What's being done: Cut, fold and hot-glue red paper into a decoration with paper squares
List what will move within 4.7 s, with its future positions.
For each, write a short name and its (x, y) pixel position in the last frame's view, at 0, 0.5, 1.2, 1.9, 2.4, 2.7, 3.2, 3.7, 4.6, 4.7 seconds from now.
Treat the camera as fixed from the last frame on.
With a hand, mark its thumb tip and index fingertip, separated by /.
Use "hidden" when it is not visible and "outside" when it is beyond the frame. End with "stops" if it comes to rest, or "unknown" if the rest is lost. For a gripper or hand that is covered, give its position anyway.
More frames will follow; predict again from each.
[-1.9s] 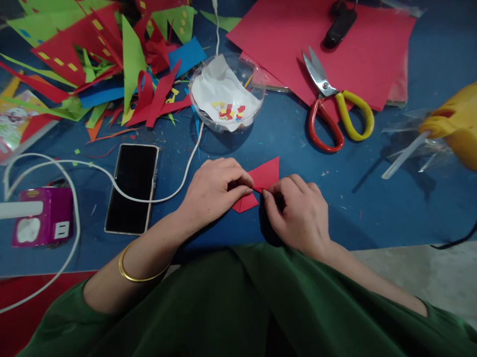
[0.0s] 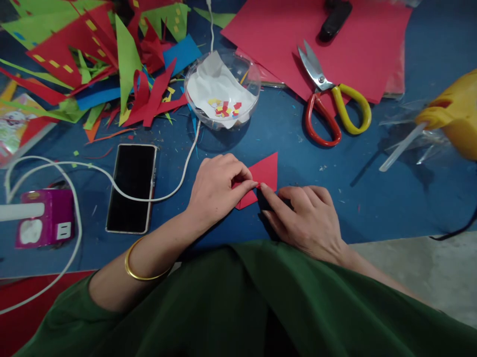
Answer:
right hand: (265, 208)/(262, 188) (265, 212)/(263, 194) (261, 217)/(263, 188) (219, 278)/(184, 284) (216, 285)/(191, 265) (265, 215)/(259, 186) (268, 225)/(261, 194) (269, 226)/(262, 195) (276, 224)/(264, 198) (280, 221)/(266, 198)

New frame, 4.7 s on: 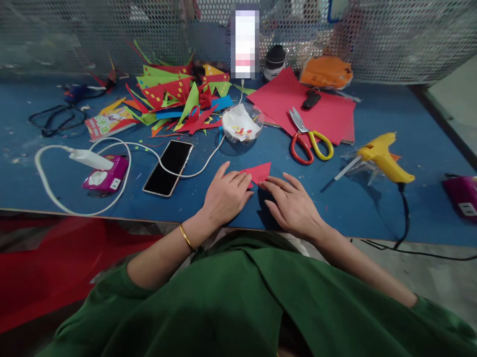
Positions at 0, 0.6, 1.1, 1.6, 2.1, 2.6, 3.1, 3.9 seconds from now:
folded red paper piece: (256, 175) (252, 175) (253, 179) (257, 185) (255, 186) (253, 184) stops
left hand: (253, 189)/(253, 176) (245, 182)/(247, 184) (243, 178)/(244, 178) (244, 183)/(244, 185) (244, 183)/(243, 186) (243, 181)/(243, 183) (240, 180)/(240, 181) (240, 179)/(238, 182)
right hand: (266, 200)/(259, 185) (263, 176)/(257, 170) (263, 177)/(257, 169) (262, 168)/(257, 169) (258, 184)/(253, 186) (253, 182)/(256, 187) stops

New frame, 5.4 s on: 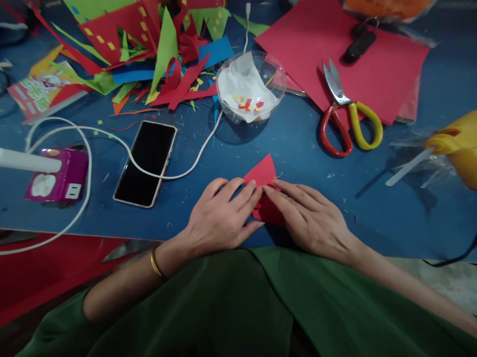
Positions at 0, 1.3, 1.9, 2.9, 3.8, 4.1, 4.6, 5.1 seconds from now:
folded red paper piece: (264, 188) (265, 193) (269, 189) (288, 136) (287, 128) (287, 124) (282, 128) (286, 128)
left hand: (262, 219)/(260, 189) (250, 206)/(254, 179) (256, 183)/(247, 179) (271, 141)/(264, 143) (281, 129)/(274, 140) (277, 128)/(270, 142) (281, 130)/(276, 138) (294, 134)/(283, 142)
right hand: (284, 209)/(267, 192) (283, 209)/(261, 194) (288, 188)/(280, 171) (276, 140)/(280, 119) (279, 132)/(286, 117) (283, 130)/(289, 114) (284, 129)/(289, 116) (290, 122)/(299, 115)

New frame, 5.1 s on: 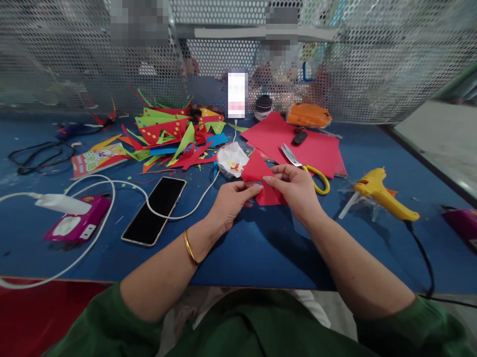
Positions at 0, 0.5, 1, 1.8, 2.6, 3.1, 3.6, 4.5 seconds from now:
folded red paper piece: (262, 180) (267, 184) (263, 184) (263, 185) (262, 185) (263, 187) (263, 189) (264, 191)
yellow hot glue gun: (379, 191) (379, 191) (374, 186) hidden (290, 210) (289, 208) stops
left hand: (266, 184)/(262, 189) (258, 184)/(257, 181) (253, 181)/(254, 176) (252, 180)/(255, 177) (254, 180)/(254, 179) stops
right hand: (263, 177)/(269, 173) (268, 169)/(273, 168) (380, 202)/(385, 204) unknown

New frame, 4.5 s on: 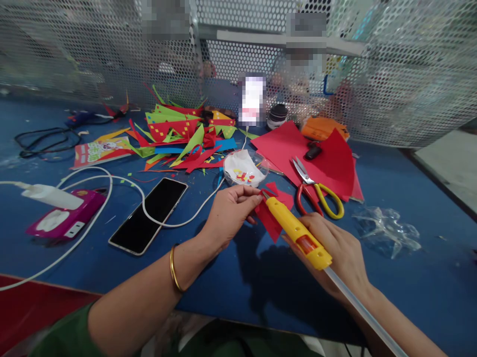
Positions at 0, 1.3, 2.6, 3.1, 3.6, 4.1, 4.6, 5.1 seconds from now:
yellow hot glue gun: (297, 232) (298, 233) (301, 232) (301, 233) (387, 204) (402, 218) (412, 225) (396, 218)
right hand: (294, 232)/(296, 232) (295, 232)/(297, 233) (301, 231)/(299, 233) (296, 233)/(299, 233) (354, 209)/(356, 210) (388, 225)/(403, 238) (394, 234)/(419, 252) (384, 232)/(406, 243)

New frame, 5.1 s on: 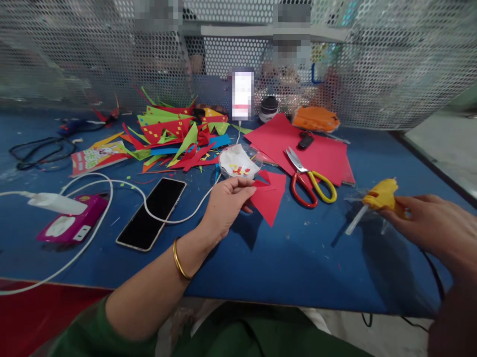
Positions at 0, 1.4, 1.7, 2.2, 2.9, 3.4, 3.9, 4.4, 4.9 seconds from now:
folded red paper piece: (268, 195) (279, 204) (278, 205) (280, 206) (282, 205) (284, 204) stops
yellow hot glue gun: (383, 196) (387, 207) stops
left hand: (258, 189)/(256, 186) (268, 191)/(268, 203) (273, 199)/(267, 206) (276, 205)/(269, 212) (280, 194)/(273, 209) (278, 200)/(272, 210) (276, 191)/(273, 210) (281, 206)/(267, 213) (281, 197)/(273, 210)
right hand: (374, 211)/(394, 220) (272, 197)/(279, 188) (271, 197)/(277, 192) (272, 198)/(279, 193) (274, 197)/(282, 195) (276, 196)/(283, 194) stops

